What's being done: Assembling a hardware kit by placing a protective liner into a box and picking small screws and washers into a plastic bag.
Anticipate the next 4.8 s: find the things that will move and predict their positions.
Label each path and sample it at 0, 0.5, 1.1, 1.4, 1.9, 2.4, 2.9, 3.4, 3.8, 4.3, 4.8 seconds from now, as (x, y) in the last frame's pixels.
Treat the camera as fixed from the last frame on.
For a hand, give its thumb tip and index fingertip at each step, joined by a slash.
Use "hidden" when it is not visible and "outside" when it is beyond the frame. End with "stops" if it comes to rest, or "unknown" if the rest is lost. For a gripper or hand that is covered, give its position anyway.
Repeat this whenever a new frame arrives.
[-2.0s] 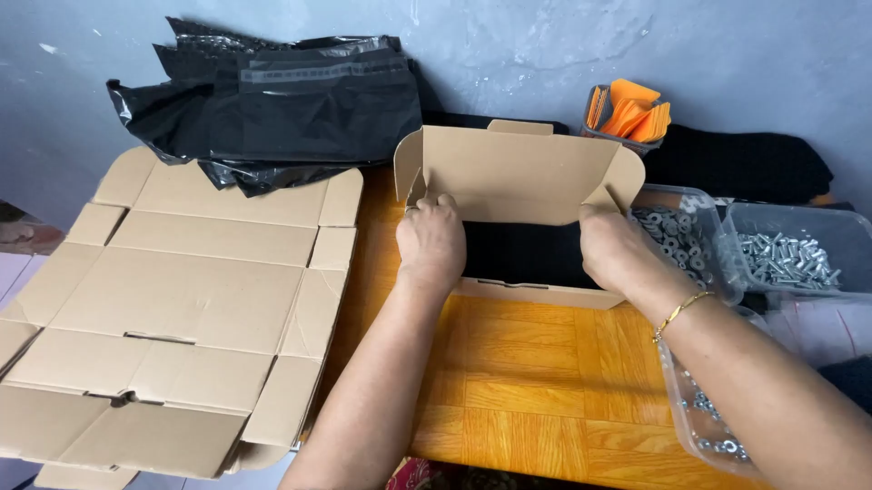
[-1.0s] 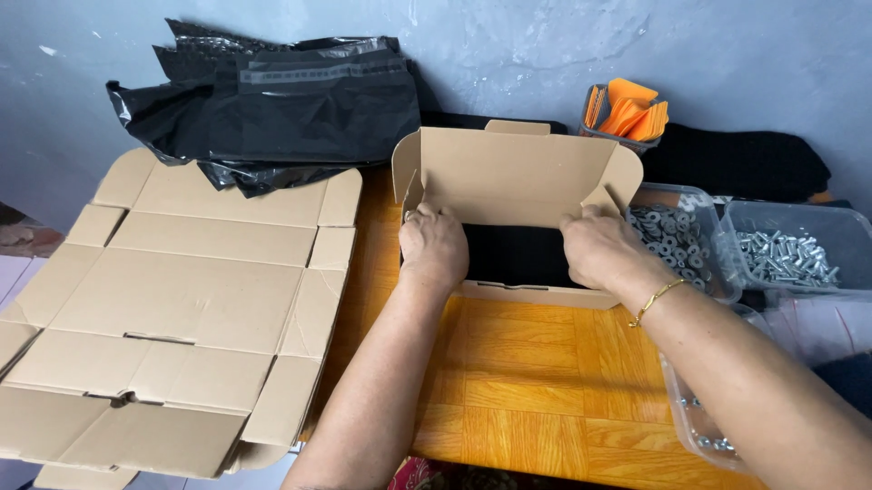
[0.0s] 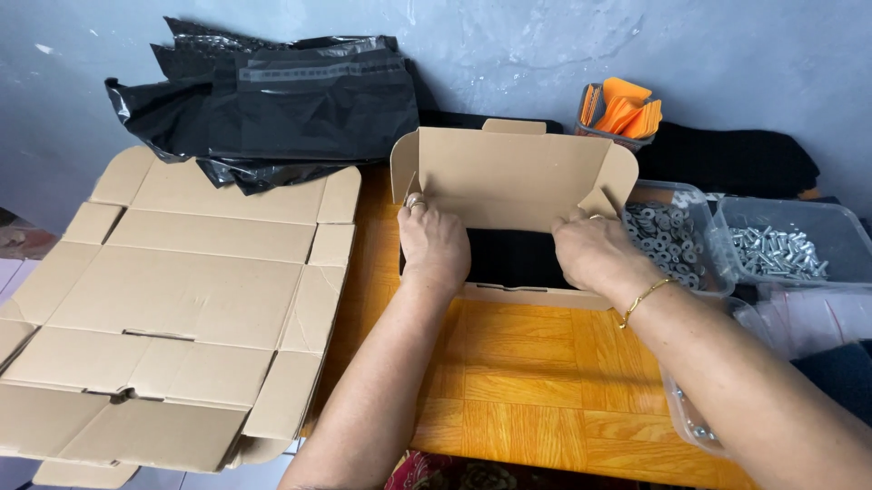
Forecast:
open brown cardboard box: (514, 225) (514, 225) (514, 225) (514, 225) (514, 225) (513, 232) (513, 274) stops
black foam liner: (510, 257) (507, 259) (508, 261) (509, 264) (508, 262) (510, 266) (509, 315) stops
left hand: (448, 229)/(443, 235) (529, 251)/(505, 248) (510, 265)/(506, 255) (501, 265)/(508, 252) (505, 265)/(506, 254) (513, 266)/(502, 251) (504, 336)/(508, 300) (496, 324)/(499, 306) (452, 305)/(453, 294) (460, 316)/(465, 311) (516, 302)/(501, 268)
right hand: (575, 250)/(563, 241) (571, 254)/(560, 245) (539, 259)/(535, 253) (541, 279)/(546, 250) (527, 271)/(534, 282) (544, 277)/(553, 279) (553, 342)/(557, 329) (547, 340)/(539, 336) (575, 336)/(573, 319) (554, 352)/(537, 305) (540, 308)/(529, 278)

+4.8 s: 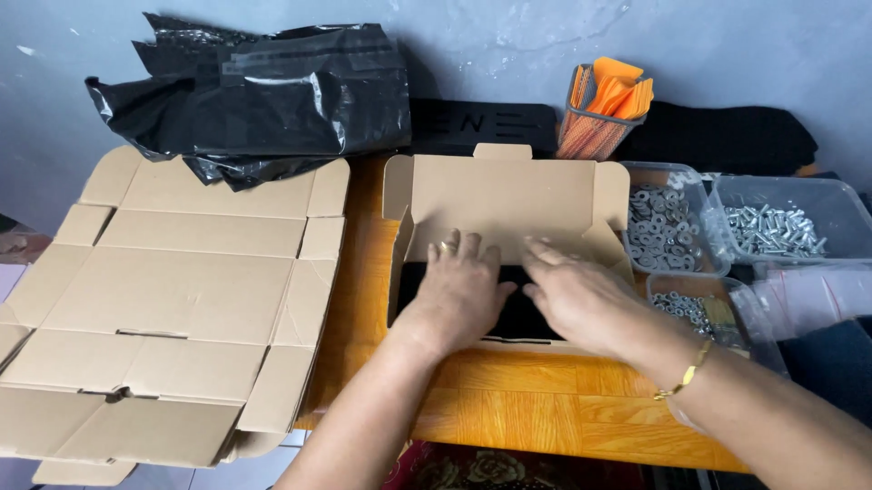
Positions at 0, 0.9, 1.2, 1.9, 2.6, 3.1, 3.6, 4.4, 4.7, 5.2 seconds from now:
left hand: (507, 287)/(492, 253) (453, 299)/(448, 297) (503, 312)/(504, 307) (501, 288)/(475, 278) (542, 360)/(509, 311) (547, 343)/(529, 295) (540, 257)/(526, 264) (534, 242)/(533, 242) (536, 246)/(537, 245) (539, 247)/(535, 251)
right hand: (531, 292)/(521, 263) (564, 309)/(567, 273) (546, 317)/(546, 303) (565, 308)/(579, 311) (572, 370)/(567, 352) (580, 355)/(572, 331) (773, 254)/(745, 248) (757, 234)/(762, 240) (754, 224)/(753, 231) (757, 241)/(763, 248)

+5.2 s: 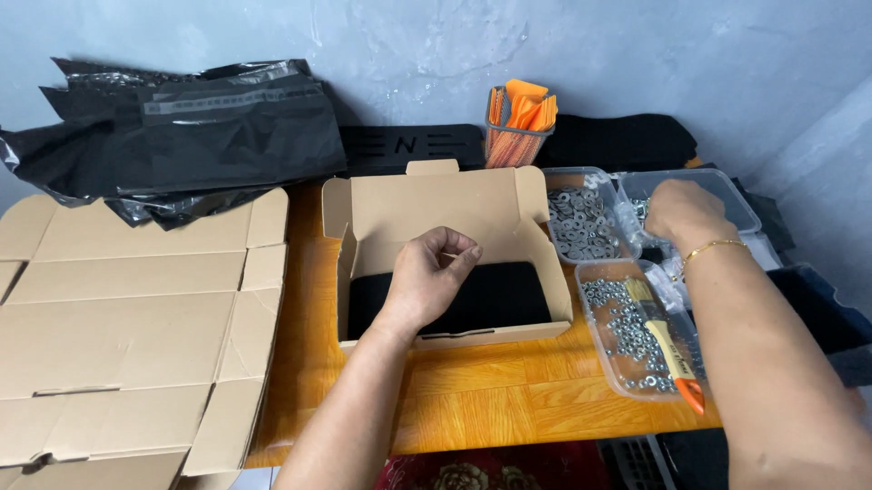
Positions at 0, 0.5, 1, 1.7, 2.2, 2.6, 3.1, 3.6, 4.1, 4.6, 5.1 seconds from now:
small silver screw: hidden hidden (550, 233) (500, 269) (486, 249) stops
flat metal washer: hidden hidden hidden hidden hidden hidden (574, 230) (514, 240) (493, 246) stops
left hand: (476, 252)/(473, 256) (477, 251)/(473, 256) (475, 244)/(480, 249) (496, 269)/(496, 265) (478, 253)/(486, 252) (481, 250)/(485, 251) (481, 253)/(484, 251) (488, 254)/(487, 254) (491, 252)/(489, 254) (489, 251)/(488, 253) (486, 244)/(490, 249)
right hand: (662, 228)/(668, 233) (678, 203)/(675, 214) (560, 236)/(553, 230) (506, 275)/(500, 262) (591, 222)/(581, 222) (576, 247)/(573, 233) (579, 235)/(580, 229) (518, 245)/(519, 238) (499, 245)/(492, 238) (500, 248)/(489, 238) (497, 259)/(493, 238)

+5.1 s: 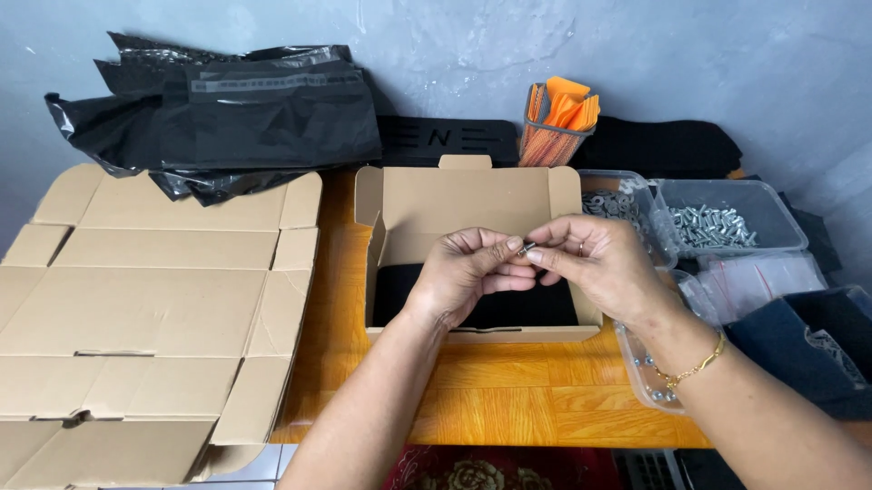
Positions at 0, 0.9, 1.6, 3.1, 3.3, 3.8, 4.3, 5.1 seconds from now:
small silver screw: (525, 249) (524, 258) (523, 255) (513, 248) (517, 250) (512, 249) (511, 257) (502, 257)
flat metal washer: (527, 248) (524, 260) (523, 256) (513, 252) (517, 254) (512, 253) (508, 258) (497, 256)
small silver hex nut: hidden hidden hidden hidden (619, 298) (543, 271) (517, 257) (519, 260)
left hand: (522, 242)/(524, 247) (522, 258)/(521, 238) (528, 263)/(526, 245) (515, 253)/(518, 246) (518, 258)/(518, 251) (514, 257)/(514, 248) (516, 264)/(517, 252) (497, 265)/(504, 246)
right hand: (531, 257)/(527, 236) (523, 270)/(519, 254) (526, 270)/(519, 254) (642, 318)/(632, 311) (623, 318)/(619, 295) (541, 281)/(543, 267) (517, 265)/(519, 249) (515, 264)/(519, 253)

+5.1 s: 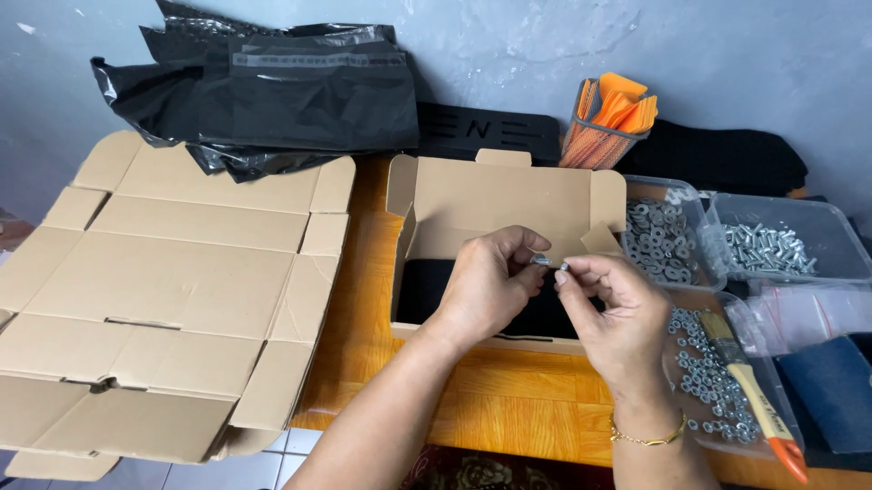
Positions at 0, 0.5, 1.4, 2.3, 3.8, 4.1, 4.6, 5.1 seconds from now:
small silver screw: (542, 261) (540, 269) (548, 269) stops
flat metal washer: (537, 260) (535, 268) hidden (549, 276) stops
left hand: (535, 269)/(545, 250) (532, 275)/(546, 263) (545, 280)/(561, 270) (553, 267)/(555, 264) stops

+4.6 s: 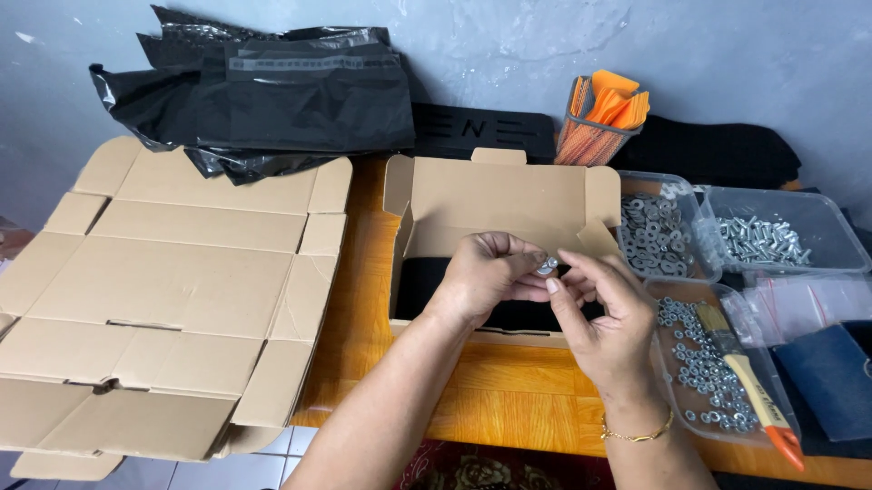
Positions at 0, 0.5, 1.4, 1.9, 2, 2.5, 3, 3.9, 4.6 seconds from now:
right hand: (551, 275)/(559, 253) (554, 274)/(558, 250) (549, 278)/(567, 256) (551, 271)/(565, 272) (549, 275)/(568, 265) (553, 271)/(564, 269) (553, 274)/(556, 265) (554, 277)/(564, 261) (556, 278)/(557, 265)

